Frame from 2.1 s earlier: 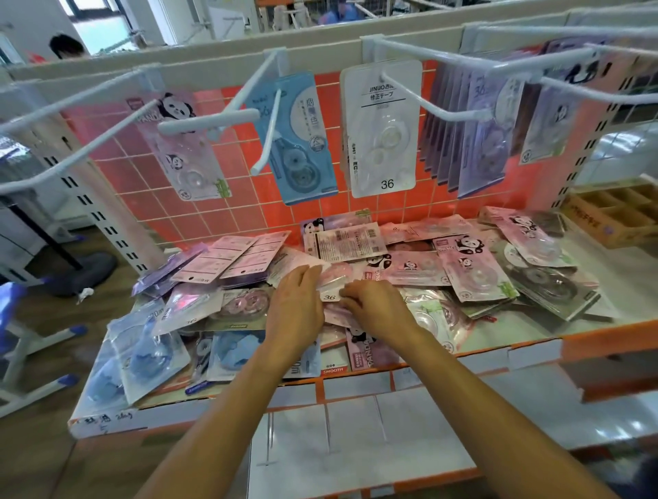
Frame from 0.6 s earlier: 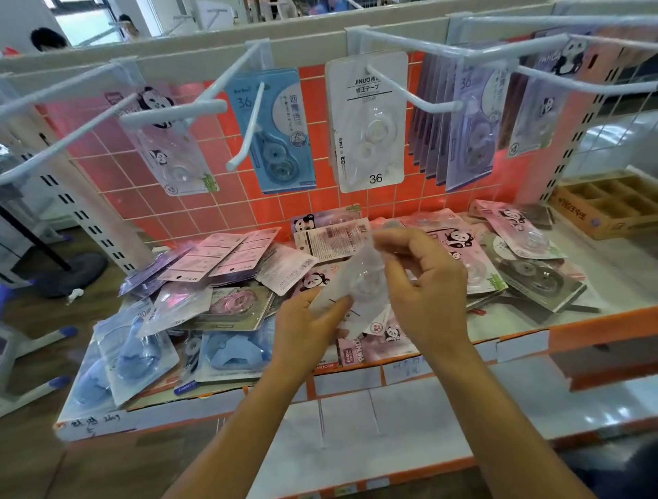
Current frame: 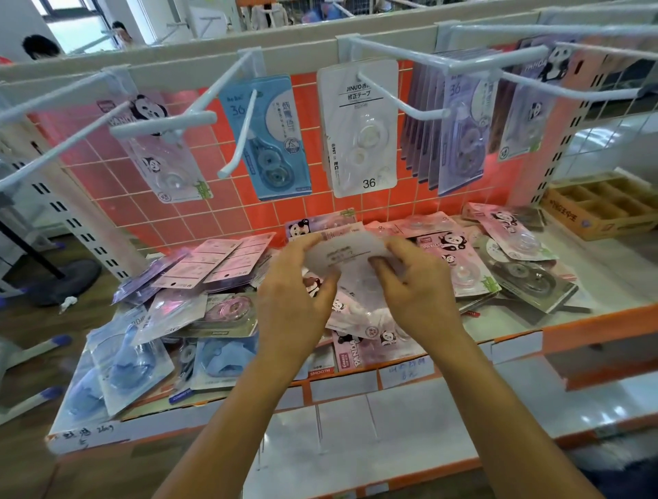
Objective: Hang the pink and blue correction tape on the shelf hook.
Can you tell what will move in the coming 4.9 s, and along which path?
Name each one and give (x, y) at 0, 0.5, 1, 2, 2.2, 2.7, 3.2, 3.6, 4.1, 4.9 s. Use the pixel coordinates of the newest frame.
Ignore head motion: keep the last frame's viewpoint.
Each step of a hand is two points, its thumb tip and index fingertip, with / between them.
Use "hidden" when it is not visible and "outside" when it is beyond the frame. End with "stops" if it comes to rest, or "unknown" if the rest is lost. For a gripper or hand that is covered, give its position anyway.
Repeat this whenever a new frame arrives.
white JINUO correction tape pack: (353, 270) (395, 234) (428, 199) (363, 139) (362, 133) stops
pink panda correction tape pack: (460, 263) (460, 263) (460, 263) (460, 263) (460, 263) (460, 263) (471, 258) (471, 266) (438, 281) (299, 292)
left hand: (339, 270)/(320, 233) (370, 291)/(375, 270) (398, 273)/(394, 243) (350, 188)/(352, 185) (352, 178)/(358, 182) (400, 250)/(395, 240) (437, 284)/(433, 274) (448, 282)/(459, 285) (409, 314)/(422, 294) (280, 306)/(299, 308)
right hand: (375, 255)/(363, 250) (426, 188)/(414, 191) (472, 128)/(460, 141) (377, 81)/(376, 105) (365, 88)/(380, 99) (408, 247)/(406, 230) (443, 282)/(455, 259) (453, 278)/(456, 260) (449, 261)/(450, 244) (328, 240)/(320, 269)

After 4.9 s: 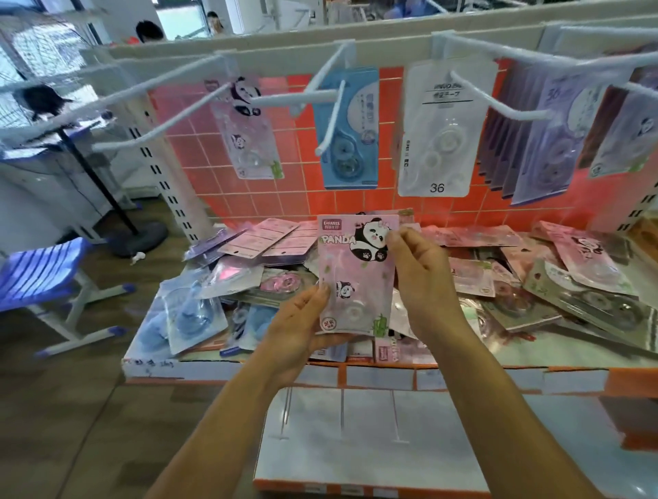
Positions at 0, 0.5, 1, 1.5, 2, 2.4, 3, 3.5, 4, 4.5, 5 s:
pink panda correction tape pack: (356, 275) (245, 264) (112, 237) (94, 227) (131, 222) (210, 164) (245, 133) (246, 138) stops
pink panda correction tape pack: (590, 258) (590, 258) (590, 258) (590, 258) (590, 258) (590, 258) (590, 258) (590, 258) (590, 258) (590, 258) (574, 251)
left hand: (332, 286)/(348, 292) (238, 278)/(268, 276) (133, 256)/(178, 256) (102, 246)/(146, 271) (133, 248)/(162, 249) (192, 180)/(212, 206) (233, 152)/(240, 181) (317, 238)/(323, 243) (416, 269)/(418, 268) (512, 280)/(508, 266) (573, 305)/(560, 278)
right hand: (389, 231)/(376, 257) (294, 214)/(281, 235) (175, 181)/(181, 209) (144, 157)/(130, 149) (165, 157)/(152, 152) (227, 133)/(230, 147) (260, 113)/(272, 131) (328, 225)/(325, 227) (426, 252)/(418, 250) (522, 269)/(524, 255) (568, 257)/(598, 249)

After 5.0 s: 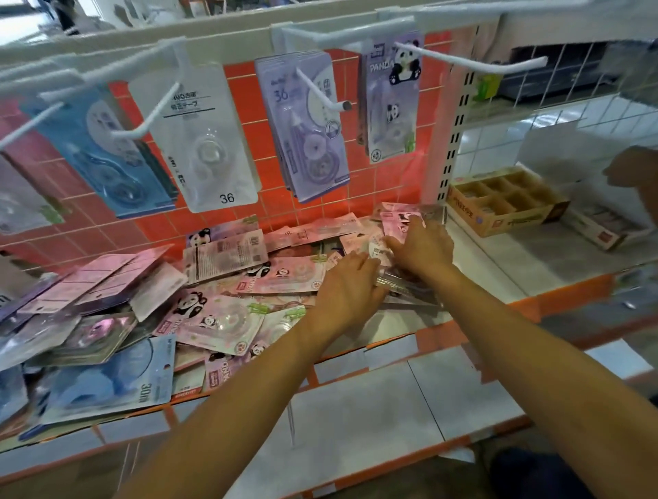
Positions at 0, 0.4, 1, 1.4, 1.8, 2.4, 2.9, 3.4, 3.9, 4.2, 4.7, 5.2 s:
pink panda correction tape pack: (405, 226) (401, 230) (358, 246) (295, 269) (207, 293) (46, 325) outside outside outside outside outside outside
left hand: (383, 282)/(376, 258) (386, 286)/(373, 267) (357, 279)/(371, 252) (299, 289)/(305, 277) (201, 352)/(200, 311) outside/(33, 354) outside outside outside outside outside/(11, 252) (93, 286)/(109, 276)
right hand: (386, 236)/(412, 222) (394, 241)/(407, 231) (352, 251)/(363, 236) (304, 261)/(300, 268) (213, 285)/(218, 264) (1, 263)/outside outside outside outside outside outside/(20, 164) (134, 280)/(138, 271)

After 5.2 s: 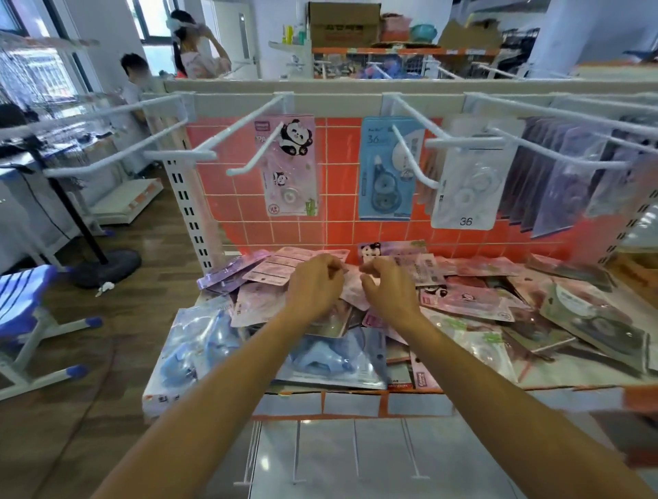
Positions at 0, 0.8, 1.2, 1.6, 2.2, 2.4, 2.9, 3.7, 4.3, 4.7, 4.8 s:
grey correction tape pack: (594, 324) (594, 324) (594, 324) (588, 327) (576, 310) (572, 291) (494, 288) (290, 296) (137, 259) (103, 247) (97, 242)
left hand: (338, 271)/(342, 265) (482, 316)/(478, 299) (533, 326)/(527, 321) (566, 331)/(555, 325) (573, 326)/(565, 296) (563, 329)/(552, 297) (535, 339)/(525, 334) (279, 301)/(285, 298) (111, 270)/(128, 298) (67, 254)/(98, 283) (66, 252)/(98, 278)
right hand: (365, 273)/(361, 267) (497, 317)/(485, 300) (552, 321)/(548, 303) (561, 329)/(576, 301) (562, 319)/(587, 286) (567, 303)/(600, 265) (492, 283)/(507, 263) (314, 271)/(304, 279) (164, 197)/(157, 230) (125, 182)/(138, 223) (119, 179)/(132, 217)

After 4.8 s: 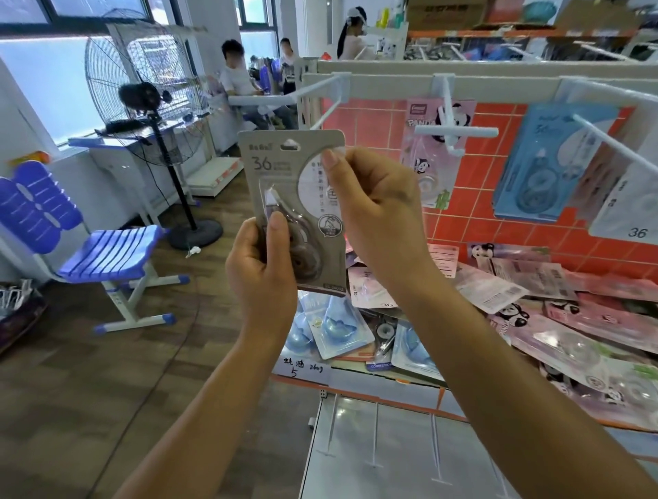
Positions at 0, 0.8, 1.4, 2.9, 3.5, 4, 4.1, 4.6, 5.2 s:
grey correction tape pack: (298, 211) (338, 149) stops
white JINUO correction tape pack: (370, 288) (370, 288) (370, 288) (476, 284) (568, 287) outside outside outside outside
left hand: (275, 216)/(287, 244) (323, 137)/(321, 157) (348, 249)/(341, 254) (473, 301)/(484, 283) (559, 302)/(553, 288) (617, 334)/(633, 318) (643, 336)/(657, 320) outside outside
right hand: (331, 153)/(326, 190) (353, 146)/(357, 149) (367, 251)/(369, 235) (526, 352)/(499, 335) (648, 350)/(634, 323) outside outside outside outside

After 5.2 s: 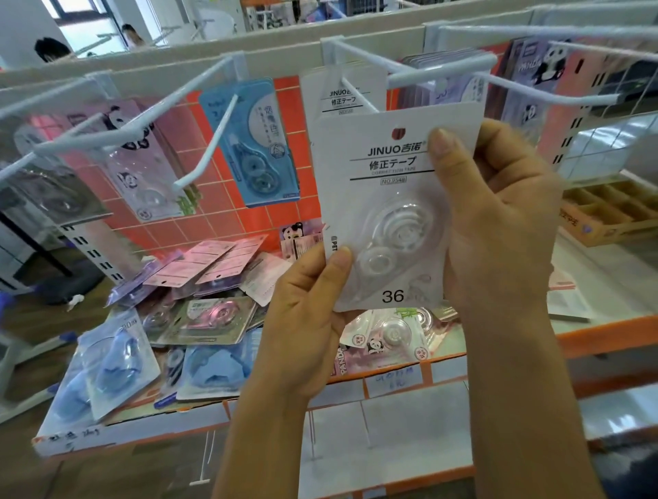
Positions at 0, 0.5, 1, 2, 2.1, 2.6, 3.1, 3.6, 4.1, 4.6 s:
white JINUO correction tape pack: (393, 209) (399, 192) (395, 205) (383, 200) (372, 187) (348, 137) stops
left hand: (351, 250)/(376, 231) (351, 241)/(381, 219) (349, 249)/(379, 230) (348, 236)/(373, 227) (342, 214)/(363, 216) (328, 160)/(344, 173) (339, 208)/(351, 215) (369, 269)/(370, 261) (419, 300)/(423, 277) (450, 314)/(442, 315)
right hand: (428, 136)/(428, 135) (438, 118)/(440, 113) (429, 132)/(429, 131) (412, 130)/(413, 128) (398, 124)/(399, 127) (363, 102)/(373, 99) (371, 174)/(383, 164) (369, 277)/(372, 260) (443, 296)/(443, 285) (467, 292)/(473, 282)

